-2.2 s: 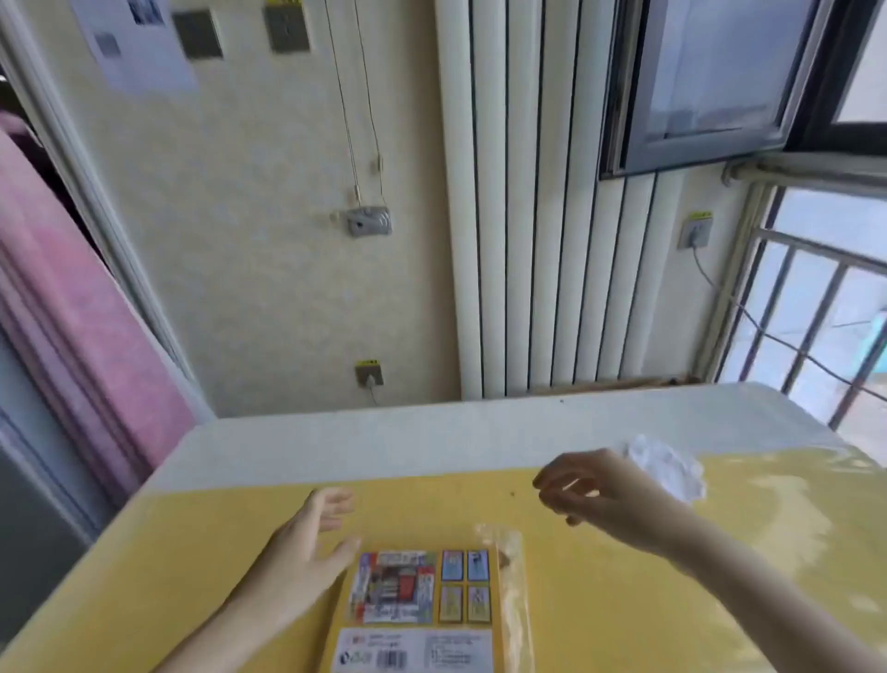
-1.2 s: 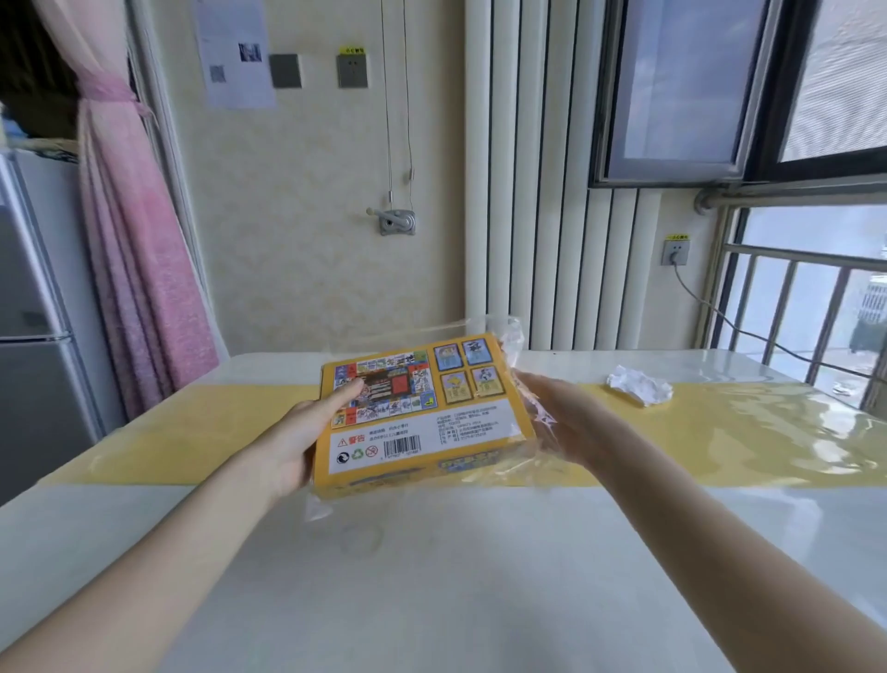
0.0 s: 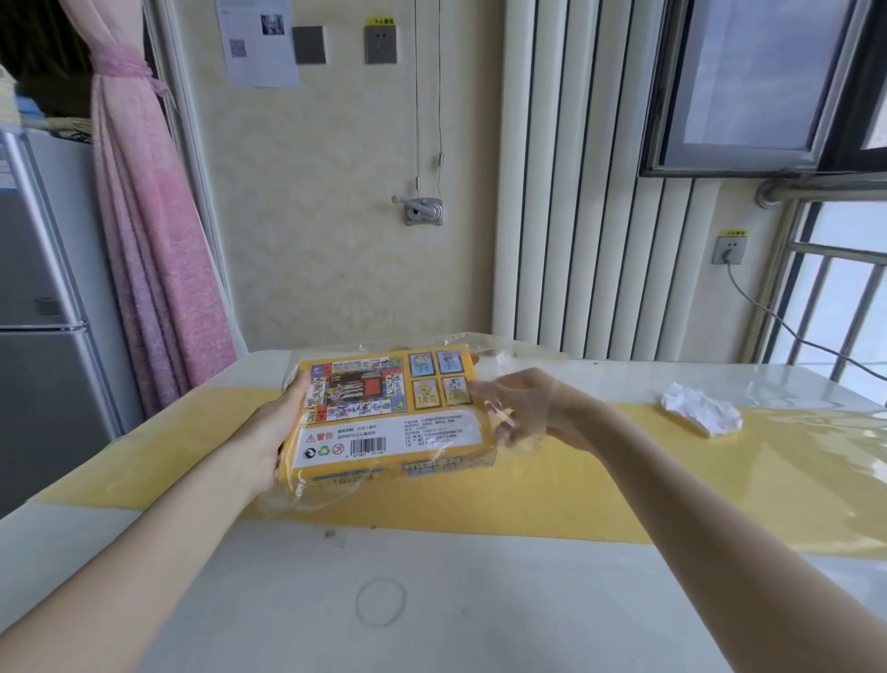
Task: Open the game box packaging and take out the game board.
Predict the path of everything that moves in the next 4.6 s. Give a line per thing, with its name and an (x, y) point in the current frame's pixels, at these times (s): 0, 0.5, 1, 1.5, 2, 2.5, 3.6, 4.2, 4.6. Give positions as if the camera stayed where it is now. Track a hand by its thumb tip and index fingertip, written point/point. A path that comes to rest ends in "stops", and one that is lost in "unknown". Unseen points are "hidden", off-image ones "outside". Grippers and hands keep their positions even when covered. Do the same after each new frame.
yellow game box: (388, 412) (423, 384) (497, 355) (431, 402) (440, 462) (435, 486) (475, 405) (480, 500) (480, 437)
clear plastic wrapper: (413, 412) (353, 389) (295, 379) (323, 386) (320, 399) stops
left hand: (315, 370)/(340, 406) (301, 364)/(303, 365) (246, 402)/(241, 400) (315, 386)/(320, 403) (379, 451)/(358, 430) (466, 426)/(465, 422) (484, 401)/(470, 355) (437, 476)/(394, 492) (425, 407)/(417, 393)
right hand: (472, 391)/(477, 406) (495, 382)/(508, 375) (541, 366)/(559, 369) (482, 400)/(494, 397) (489, 427)/(499, 436) (493, 432)/(502, 438) (554, 374)/(528, 375) (579, 491)/(556, 484) (575, 447)/(557, 438)

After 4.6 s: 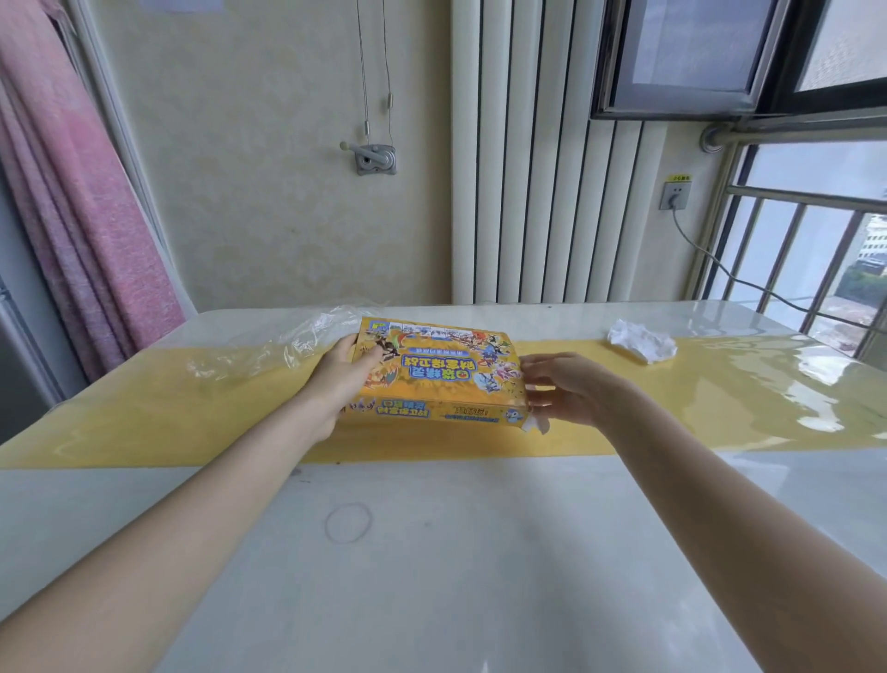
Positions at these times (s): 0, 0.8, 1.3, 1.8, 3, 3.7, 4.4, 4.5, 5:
yellow game box: (435, 369) (378, 350) (281, 285) (279, 318) (269, 305) stops
colorful folding game board: hidden (501, 339) (505, 316) (434, 330) (528, 380) (531, 356) (500, 328) (488, 315) (466, 322)
clear plastic tray: hidden (510, 372) (492, 332) (413, 341) (515, 401) (633, 385) (605, 382) stops
left hand: (382, 347)/(374, 336) (322, 332)/(326, 325) (232, 293)/(209, 307) (305, 359)/(311, 342) (504, 413)/(501, 368) (513, 356)/(513, 354) (449, 281)/(434, 287) (413, 264)/(402, 268) (393, 203)/(378, 213)
right hand: (525, 375)/(509, 369) (497, 338)/(524, 328) (523, 325)/(557, 321) (451, 332)/(483, 323) (582, 339)/(562, 358) (671, 398)/(700, 395) (564, 330)/(546, 344) (592, 309)/(567, 328) (503, 293)/(502, 292)

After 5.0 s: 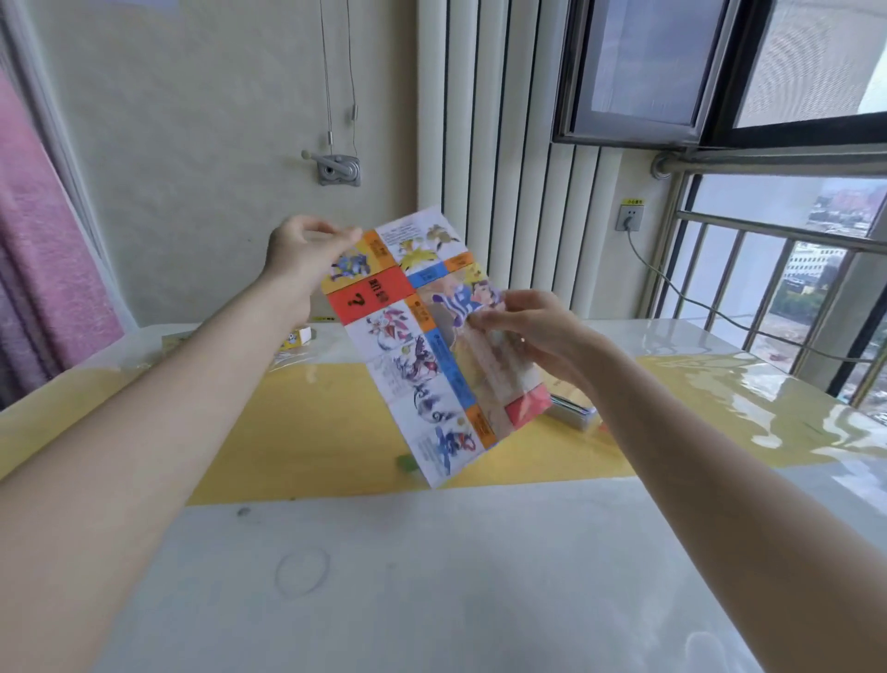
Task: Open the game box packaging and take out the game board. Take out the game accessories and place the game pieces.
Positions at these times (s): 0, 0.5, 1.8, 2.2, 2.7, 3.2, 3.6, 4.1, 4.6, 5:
colorful folding game board: (432, 344) (448, 305) (476, 428) (430, 466) (348, 494) (328, 487) (337, 482) stops
clear plastic tray: (575, 413) (575, 413) (575, 413) (575, 413) (575, 413) (576, 400) (579, 403) (608, 432) (632, 432) (629, 433)
tan instruction leaflet: (565, 390) (565, 390) (565, 390) (565, 390) (565, 390) (551, 377) (555, 383) (581, 414) (703, 415) (727, 436)
stack of green play money: (571, 409) (571, 409) hidden hidden hidden (546, 399) (561, 410) (595, 448) (607, 433) (607, 433)
blue game pawn: hidden hidden hidden hidden (613, 426) (631, 433) (645, 438) (662, 444) stops
green game pawn: hidden hidden hidden hidden (624, 432) (641, 437) (654, 441) (671, 446) stops
left hand: (357, 220)/(340, 230) (412, 297)/(380, 289) (325, 390)/(331, 395) (457, 485)/(482, 400) (392, 519)/(405, 433) (511, 489)/(511, 415) (542, 415)/(539, 385) (573, 452)/(564, 439) (584, 448)/(570, 441) (597, 443)/(601, 436)
right hand: (471, 317)/(470, 315) (493, 269)/(474, 267) (542, 333)/(529, 308) (431, 329)/(420, 316) (465, 476)/(463, 433) (550, 423)/(555, 394) (567, 419)/(565, 414) (593, 416)/(589, 390) (735, 427)/(729, 416) (614, 401)/(618, 396)

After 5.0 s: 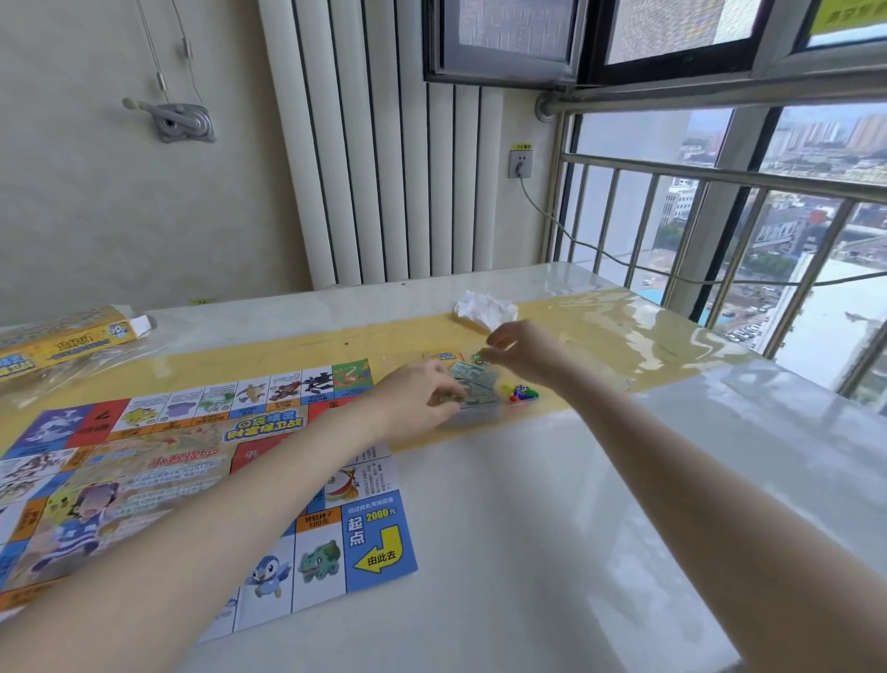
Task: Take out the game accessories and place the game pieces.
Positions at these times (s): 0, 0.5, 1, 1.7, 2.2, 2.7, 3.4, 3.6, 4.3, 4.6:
stack of green play money: (475, 386) (469, 400) (467, 405) (467, 393) (467, 388) (472, 387) (477, 436) (480, 438) (497, 397) (500, 399)
left hand: (461, 399)/(469, 391) (451, 406)/(439, 404) (480, 391)/(473, 388) (472, 368)/(471, 373) (485, 367)/(476, 372) (457, 362)/(452, 340) (451, 431)/(476, 394) (461, 446)/(472, 406) (491, 407)/(483, 384) (506, 419)/(484, 395)
right hand: (480, 353)/(487, 347) (484, 395)/(469, 391) (483, 391)/(474, 384) (482, 392)/(473, 387) (484, 391)/(472, 387) (486, 378)/(477, 375) (490, 430)/(470, 408) (504, 440)/(475, 394) (503, 395)/(489, 383) (505, 429)/(492, 392)

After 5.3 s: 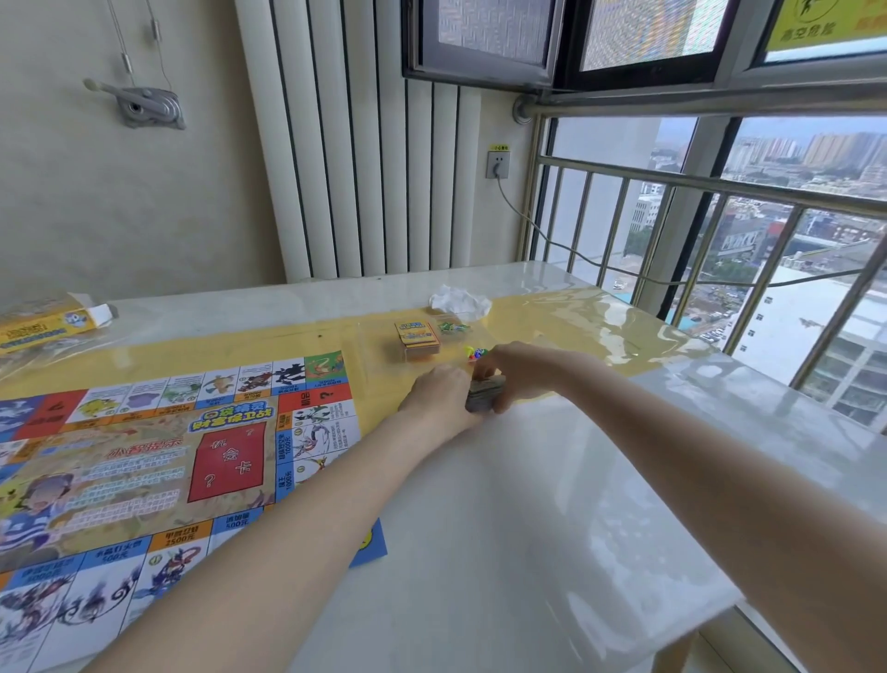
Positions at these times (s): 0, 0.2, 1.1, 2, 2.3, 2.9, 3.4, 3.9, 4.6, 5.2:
stack of orange cards: (417, 339) (417, 339) (418, 336) (422, 331) (417, 324) (438, 290) (497, 319) (536, 392) stops
left hand: (478, 404)/(465, 389) (470, 410)/(461, 391) (389, 333)/(390, 338) (416, 305)/(411, 310) (409, 322)/(402, 313) (422, 274)/(431, 286) (508, 291)/(511, 320) (506, 402)/(531, 369) (412, 365)/(444, 356) (403, 358)/(445, 356)
right hand: (494, 409)/(474, 379) (494, 409)/(473, 377) (439, 331)/(425, 320) (441, 329)/(426, 326) (448, 341)/(417, 330) (432, 333)/(446, 301) (510, 361)/(511, 327) (556, 421)/(541, 390) (484, 354)/(470, 348) (478, 364)/(473, 359)

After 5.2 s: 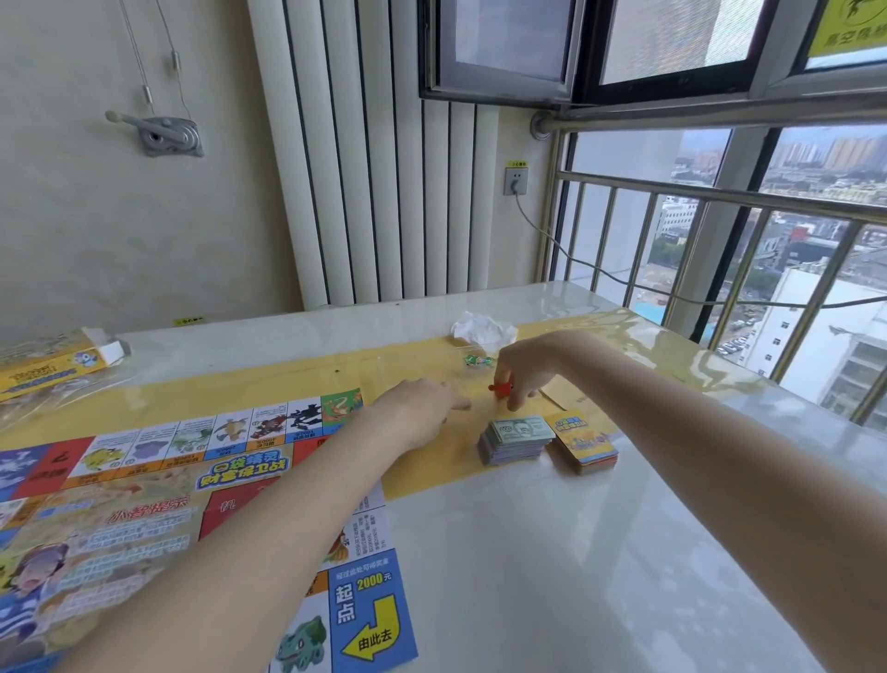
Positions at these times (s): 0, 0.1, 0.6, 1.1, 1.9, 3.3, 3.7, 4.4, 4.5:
red game pawn: (500, 389) (489, 397) (459, 415) (459, 415) (454, 413) (557, 404) stops
blue game pawn: hidden (510, 392) hidden hidden (550, 411) stops
yellow game pawn: hidden hidden (507, 386) hidden hidden (545, 401) stops
small white die: hidden hidden hidden (504, 400) hidden (550, 375) hidden hidden hidden
left hand: (427, 401)/(472, 395) (428, 401)/(474, 394) (430, 399)/(473, 393) (449, 409)/(448, 388) (440, 410)/(443, 389) (441, 406)/(453, 410) stops
right hand: (508, 405)/(502, 398) (509, 404)/(497, 398) (513, 397)/(498, 396) (556, 406)/(544, 396) (460, 411)/(444, 410) (559, 369)/(546, 373) (497, 347)/(471, 346) (481, 362)/(466, 363) (480, 364)/(469, 359)

